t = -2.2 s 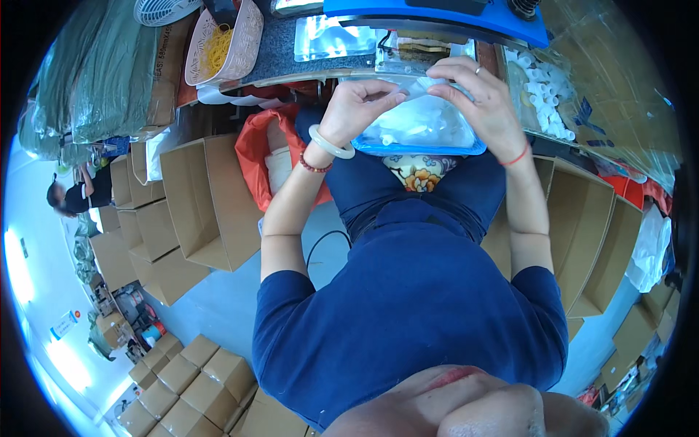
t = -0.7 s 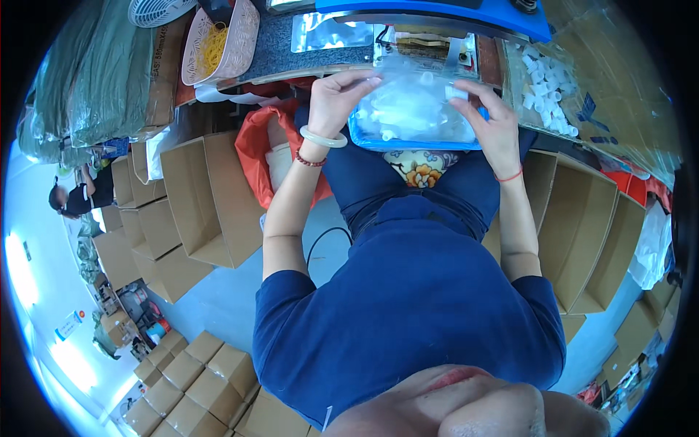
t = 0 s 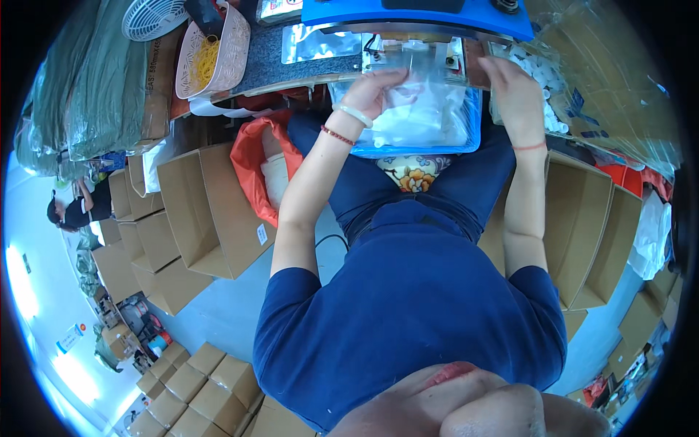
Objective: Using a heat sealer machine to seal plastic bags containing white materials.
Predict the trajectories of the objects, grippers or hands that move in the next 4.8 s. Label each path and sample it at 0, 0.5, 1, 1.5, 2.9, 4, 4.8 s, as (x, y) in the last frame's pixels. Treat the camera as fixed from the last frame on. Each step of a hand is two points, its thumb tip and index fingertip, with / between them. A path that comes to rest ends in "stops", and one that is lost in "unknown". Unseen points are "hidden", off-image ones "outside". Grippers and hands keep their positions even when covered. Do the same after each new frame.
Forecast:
small clear plastic pouch: (321, 45) (321, 45) (324, 58) (391, 91) hidden hidden hidden
large clear bag of spouted pouches: (413, 117) (413, 117) (413, 117) (413, 117) (413, 117) (410, 115) (401, 155)
left hand: (401, 75)/(412, 76) (343, 50)/(334, 38) (333, 68)/(334, 61) (372, 99)/(369, 89) (330, 99)/(327, 100) (361, 82)/(352, 79) (311, 116)/(301, 129)
right hand: (478, 71)/(479, 58) (509, 67)/(509, 55) (523, 69)/(522, 52) (442, 103)/(440, 87) (473, 115)/(479, 110) (448, 78)/(454, 69) (498, 129)/(498, 119)

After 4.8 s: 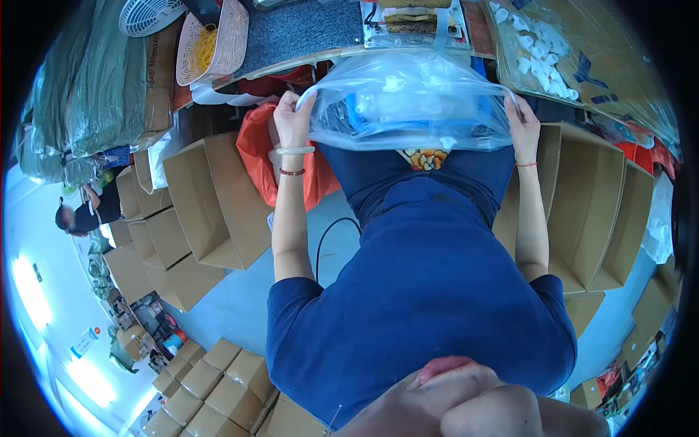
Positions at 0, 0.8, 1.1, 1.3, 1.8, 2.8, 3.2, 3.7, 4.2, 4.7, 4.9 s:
large clear bag of spouted pouches: (410, 101) (399, 121) (399, 110) (384, 115) (409, 99) (404, 90) (410, 92) (412, 85) (410, 80) (397, 87) (394, 89)
left hand: (315, 93)/(305, 107) (254, 127)/(260, 112) (273, 146)/(268, 152) (311, 114)/(331, 122) (438, 101)/(438, 85) (404, 99)/(410, 88) (401, 99)/(394, 90) (424, 94)/(429, 89) (412, 92)/(413, 87) (411, 83)/(411, 72) (412, 72)/(412, 61)
right hand: (508, 98)/(507, 89) (558, 112)/(555, 95) (560, 129)/(558, 123) (502, 107)/(499, 102) (441, 93)/(437, 86) (432, 99)/(430, 87) (452, 65)/(444, 66) (428, 83)/(427, 81) (428, 99)/(422, 87) (416, 72)/(408, 70) (425, 70)/(416, 65)

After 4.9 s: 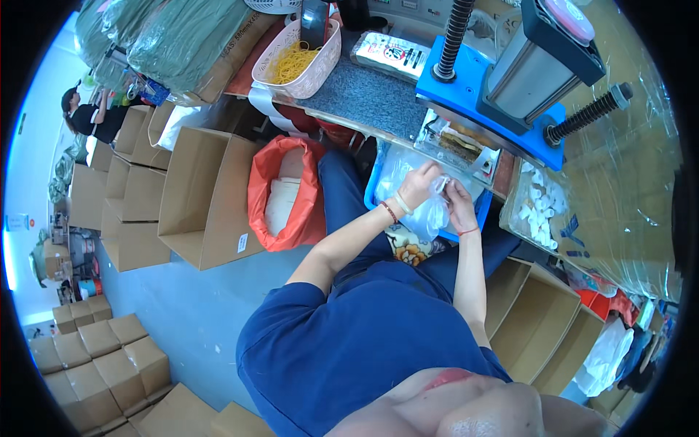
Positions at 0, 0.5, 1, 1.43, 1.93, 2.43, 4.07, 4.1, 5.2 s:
large clear bag of spouted pouches: (424, 194) (428, 198) (428, 209) (479, 313) outside hidden hidden hidden hidden
large empty clear plastic bag: hidden hidden hidden hidden (442, 199) (424, 199) (427, 204) (427, 208) (423, 194)
left hand: (436, 181)/(441, 173) (422, 188)/(421, 179) (416, 260)/(414, 254) (358, 293)/(392, 296) (427, 203)/(435, 199) (416, 206)/(415, 202) (370, 170)/(372, 162) (365, 176)/(369, 168) (352, 164)/(369, 174)
right hand: (445, 184)/(440, 176) (449, 201)/(448, 203) (459, 246)/(456, 236) (505, 351)/(506, 359) outside (511, 345)/(515, 343) (487, 238)/(493, 229) (497, 246)/(501, 239) (483, 223)/(471, 225)

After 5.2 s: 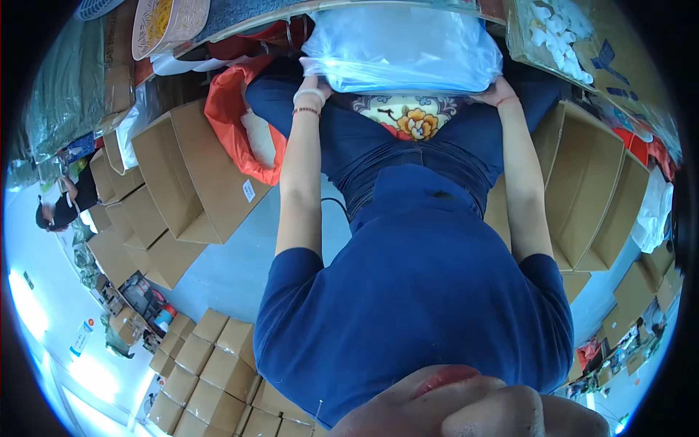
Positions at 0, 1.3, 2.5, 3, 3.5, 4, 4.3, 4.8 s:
stack of translucent white pouches: hidden hidden hidden hidden hidden (245, 126) (258, 119) (254, 107)
left hand: (303, 56)/(330, 57) (306, 21)/(302, 20) (335, 24)/(329, 19) (332, 9)/(326, 2) (326, 4)/(323, 1) (262, 96)/(264, 96) (268, 94)/(273, 104) (265, 95)/(268, 104)
right hand: (488, 62)/(474, 67) outside (506, 16)/(508, 10) (420, 37)/(423, 36) (419, 34)/(424, 31) (424, 39)/(423, 34) (422, 55)/(421, 51) (424, 57)/(424, 52)

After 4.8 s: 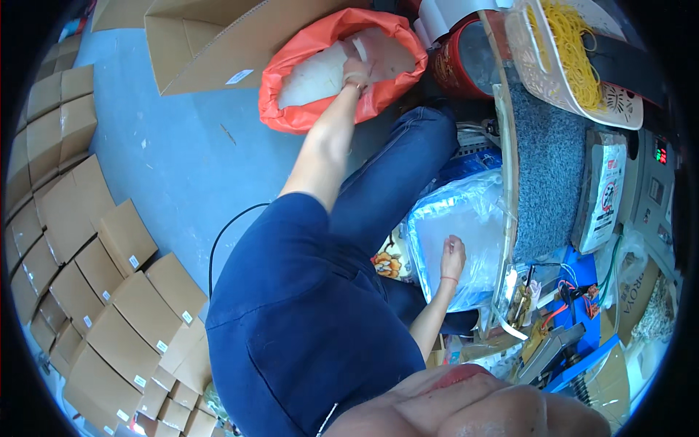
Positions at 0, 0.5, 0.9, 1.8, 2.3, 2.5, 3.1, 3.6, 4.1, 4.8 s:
stack of translucent white pouches: (356, 52) (411, 230) (398, 288) (399, 200) (487, 183) (581, 237) (574, 223) (555, 223) (560, 253) (560, 253)
small clear plastic pouch: hidden hidden hidden hidden hidden hidden hidden hidden (530, 216) (505, 308)
left hand: (374, 62)/(361, 65) (384, 224)/(404, 215) (389, 255)/(410, 206) (354, 190)/(332, 158) (442, 168)/(450, 122) (562, 191)/(574, 166) (572, 208)/(601, 205) (566, 200)/(594, 189) (504, 209)/(525, 213) (491, 277)/(498, 268)
right hand: (448, 240)/(451, 236) (451, 242)/(443, 216) (418, 293)/(441, 266) (548, 233)/(554, 240) (568, 235)/(583, 231) (495, 319)/(506, 319) (504, 336)/(514, 337) (514, 339)/(522, 339) (507, 333)/(516, 327) (496, 359)/(510, 355)

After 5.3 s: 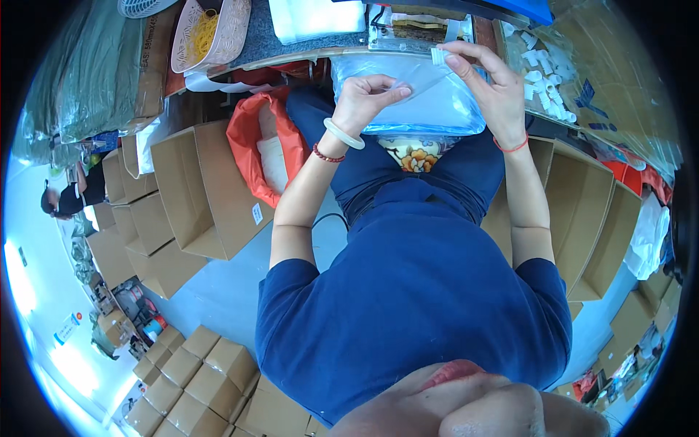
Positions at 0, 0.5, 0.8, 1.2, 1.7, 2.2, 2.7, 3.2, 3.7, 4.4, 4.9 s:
small clear plastic pouch: (421, 79) (423, 79) (418, 50) (418, 45) (418, 45) hidden hidden hidden hidden hidden hidden
white plastic spout: (440, 56) (438, 53) (435, 48) (430, 42) (423, 33) hidden hidden hidden hidden hidden hidden
small clear plastic pouch: hidden hidden hidden hidden (387, 62) (426, 69) (419, 78) (420, 44) (420, 44) hidden hidden
white plastic spout: hidden hidden hidden hidden (433, 52) (447, 44) (437, 54) hidden hidden hidden hidden
small clear plastic pouch: hidden hidden hidden hidden hidden hidden hidden hidden (359, 50) (428, 58) (420, 42)
white plastic spout: hidden hidden hidden hidden hidden hidden hidden (521, 59) (445, 82) (430, 29) hidden
left hand: (407, 92)/(405, 89) (413, 88)/(422, 91) (415, 52)/(425, 54) (349, 42)/(340, 23) (379, 76)/(377, 67) (410, 84)/(411, 81) (414, 85)/(421, 86) (390, 42)/(392, 42) (347, 63)/(348, 54) (416, 62)/(424, 61) (350, 38)/(343, 24)
right hand: (452, 65)/(448, 55) (455, 52)/(454, 42) (518, 74)/(521, 71) (520, 57)/(522, 47) (439, 68)/(440, 49) (449, 56)/(447, 41) (445, 59)/(442, 45) (516, 60)/(522, 52) (453, 85)/(453, 69) (487, 53)/(488, 41) (521, 55)/(529, 48)

